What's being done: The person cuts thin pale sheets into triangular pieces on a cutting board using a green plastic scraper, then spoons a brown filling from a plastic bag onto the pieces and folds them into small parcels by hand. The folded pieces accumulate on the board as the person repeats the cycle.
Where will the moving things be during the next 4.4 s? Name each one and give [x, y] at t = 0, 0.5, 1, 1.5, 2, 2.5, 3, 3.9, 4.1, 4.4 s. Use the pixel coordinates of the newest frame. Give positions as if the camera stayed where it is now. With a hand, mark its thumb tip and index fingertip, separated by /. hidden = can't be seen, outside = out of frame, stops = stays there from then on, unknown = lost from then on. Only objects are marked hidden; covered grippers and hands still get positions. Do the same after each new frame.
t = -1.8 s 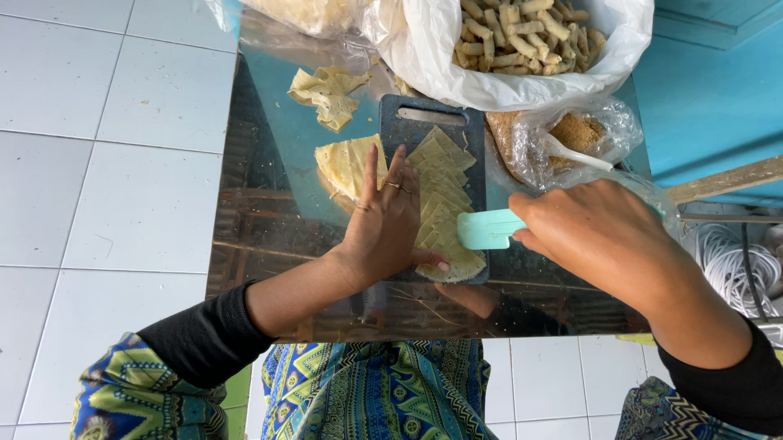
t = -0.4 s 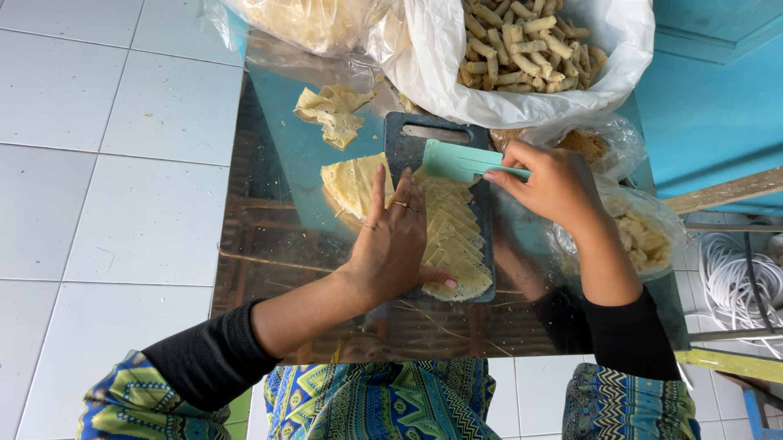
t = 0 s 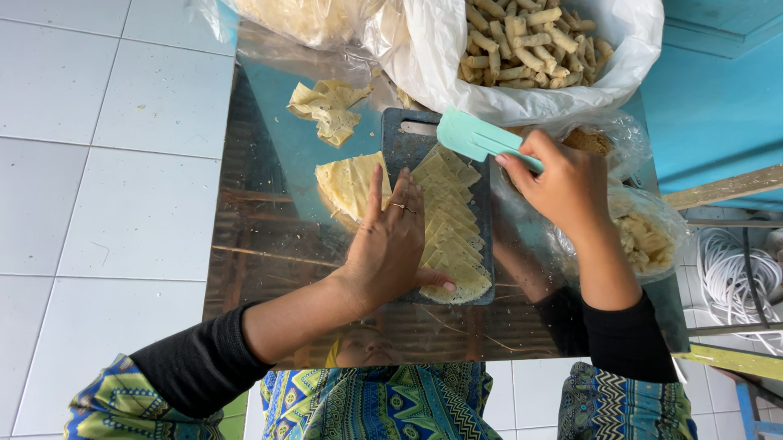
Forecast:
mint green plastic spatula: [504, 147] [492, 158] [487, 160] [504, 153] [515, 154] [497, 174] [507, 186] [542, 230] [560, 238] [673, 309]
left hand: [451, 288]/[412, 185] [449, 290]/[411, 188] [448, 290]/[410, 188] [448, 291]/[410, 188] [447, 292]/[407, 187] [443, 294]/[406, 189] [446, 293]/[410, 188] [444, 283]/[409, 185] [442, 279]/[408, 183] [438, 253]/[407, 180]
right hand: [498, 160]/[527, 161] [486, 169]/[512, 170] [482, 171]/[508, 172] [497, 168]/[522, 171] [503, 171]/[531, 175] [486, 188]/[510, 190] [500, 202]/[526, 206] [531, 234]/[551, 236] [551, 253]/[560, 249] [635, 312]/[646, 317]

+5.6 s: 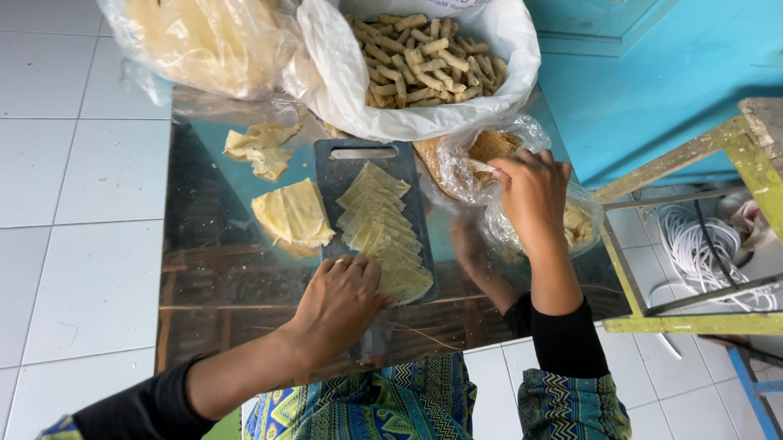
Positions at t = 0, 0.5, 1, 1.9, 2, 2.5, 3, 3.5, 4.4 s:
white plastic spoon: [487, 167] [507, 167] [499, 171] [524, 167] [519, 177] [437, 276] [435, 282] [468, 256] [508, 163]
left hand: [390, 301]/[373, 276] [386, 307]/[372, 291] [396, 303]/[379, 290] [394, 310]/[389, 283] [395, 310]/[391, 282] [397, 311]/[388, 281] [399, 308]/[392, 277] [402, 307]/[391, 273] [390, 304]/[395, 284]
right hand: [498, 171]/[492, 163] [522, 168]/[519, 167] [511, 172]/[508, 172] [544, 170]/[541, 164] [542, 181]/[539, 174] [463, 275]/[457, 269] [461, 289]/[457, 279] [492, 264]/[493, 255] [435, 291]/[447, 287]

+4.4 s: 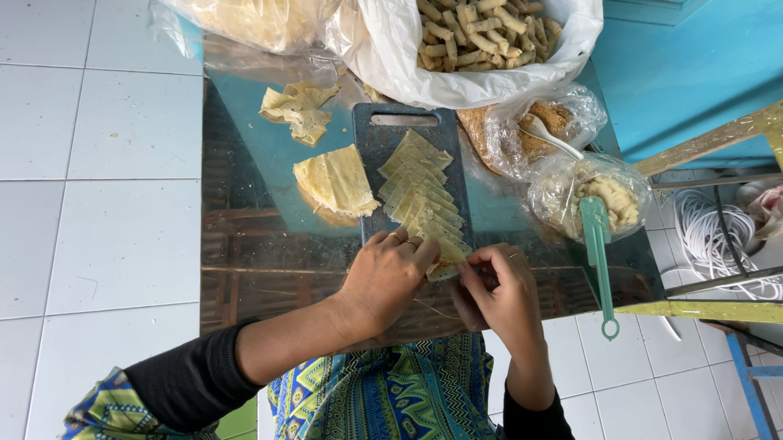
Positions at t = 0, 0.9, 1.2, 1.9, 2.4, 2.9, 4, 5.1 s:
thin pale pastry wrapper: [443, 255] [438, 258] [436, 253] [438, 251] [437, 254] [432, 247] [434, 239] [626, 60]
left hand: [417, 278]/[424, 258] [415, 275]/[420, 269] [430, 268]/[423, 251] [436, 262]/[415, 260] [421, 258]/[418, 254] [422, 251]/[411, 245] [424, 257]/[418, 239] [432, 281]/[420, 245]
right hand: [461, 267]/[474, 263] [440, 285]/[442, 265] [442, 266]/[448, 260] [452, 259]/[456, 250] [459, 261]/[446, 251] [448, 248]/[452, 238] [462, 258]/[450, 247] [603, 92]/[612, 84]

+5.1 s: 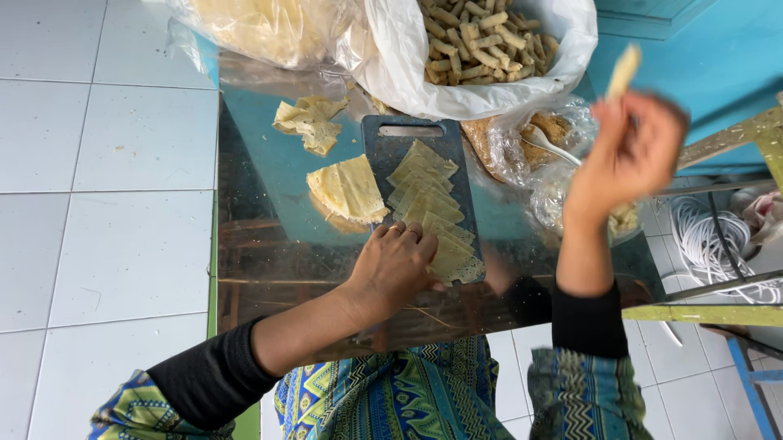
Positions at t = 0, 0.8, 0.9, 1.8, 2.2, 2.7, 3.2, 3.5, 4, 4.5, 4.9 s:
white plastic spoon: [549, 147] [537, 147] [535, 146] [535, 144] [526, 141] [534, 135] [536, 158] [486, 247] [469, 262] [513, 231] [527, 175]
left hand: [438, 288]/[425, 252] [409, 270]/[414, 267] [404, 267]/[412, 264] [429, 277]/[415, 247] [428, 293]/[416, 244] [414, 275]/[397, 242] [414, 274]/[407, 247] [422, 278]/[416, 245] [423, 281]/[416, 249] [425, 281]/[419, 249] [424, 294]/[426, 255]
right hand: [600, 102]/[609, 96] [540, 147]/[549, 141] [543, 142]/[547, 142] [547, 127]/[542, 132] [531, 128]/[531, 130] [550, 126]/[544, 130] [562, 152]/[555, 153] [505, 238]/[498, 239] [492, 267]/[488, 259] [540, 238]/[539, 232] [545, 194]/[542, 170]

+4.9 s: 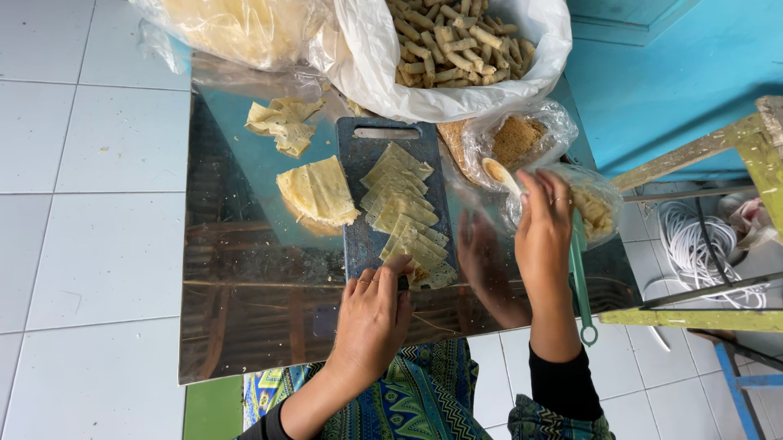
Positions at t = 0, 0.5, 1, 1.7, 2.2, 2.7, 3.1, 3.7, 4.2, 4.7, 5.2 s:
white plastic spoon: [505, 178] [523, 159] [506, 161] stops
thin pale pastry wrapper: [425, 264] [425, 264] [423, 266] [419, 267] [416, 263] [413, 263] [415, 261] [414, 262] [415, 257] [414, 251] [414, 251]
left hand: [403, 297]/[404, 258] [402, 291]/[407, 261] [408, 292]/[409, 261] [408, 293]/[410, 260] [411, 293]/[413, 260] [414, 298]/[416, 272] [412, 296]/[414, 281] [410, 288]/[409, 272] [409, 269]/[405, 269] [405, 269]/[407, 264] [405, 251]/[393, 247]
right hand: [524, 198]/[521, 174] [536, 173]/[536, 160] [444, 278]/[458, 265] [440, 286]/[439, 269] [437, 278]/[442, 262] [434, 289]/[432, 275] [440, 289]/[433, 271] [436, 281]/[433, 266] [432, 263]/[433, 258] [434, 269]/[431, 254] [427, 254]/[429, 243]

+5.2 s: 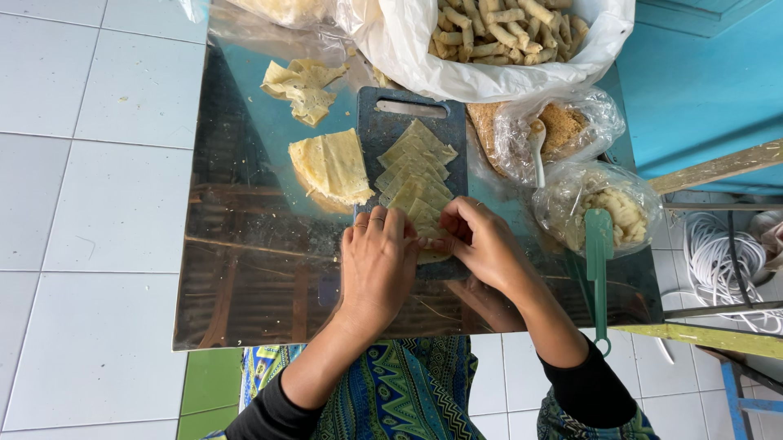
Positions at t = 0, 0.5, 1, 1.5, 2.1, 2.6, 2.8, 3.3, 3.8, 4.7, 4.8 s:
white plastic spoon: [537, 153] [537, 153] [537, 153] [537, 153] [537, 153] [537, 153] [540, 152] [544, 150] [560, 144] [459, 241] [459, 240]
thin pale pastry wrapper: [427, 240] [425, 228] [426, 227] [455, 221] [464, 196] hidden hidden hidden hidden hidden hidden
left hand: [417, 237]/[405, 232] [409, 241]/[409, 231] [405, 245]/[406, 218] [418, 246]/[408, 228] [433, 258]/[409, 215] [416, 246]/[401, 243] [417, 250]/[402, 246] [406, 250]/[394, 241] [408, 252]/[393, 245] [415, 268]/[415, 255] [416, 267]/[415, 256]
right hand: [439, 242]/[442, 230] [450, 238]/[442, 225] [450, 239]/[438, 224] [469, 223]/[461, 213] [481, 206]/[479, 196] [557, 78]/[558, 78] [539, 157]/[556, 163] [553, 150]/[551, 147] [575, 144]/[572, 141] [484, 243]/[481, 238] [486, 245]/[482, 240]

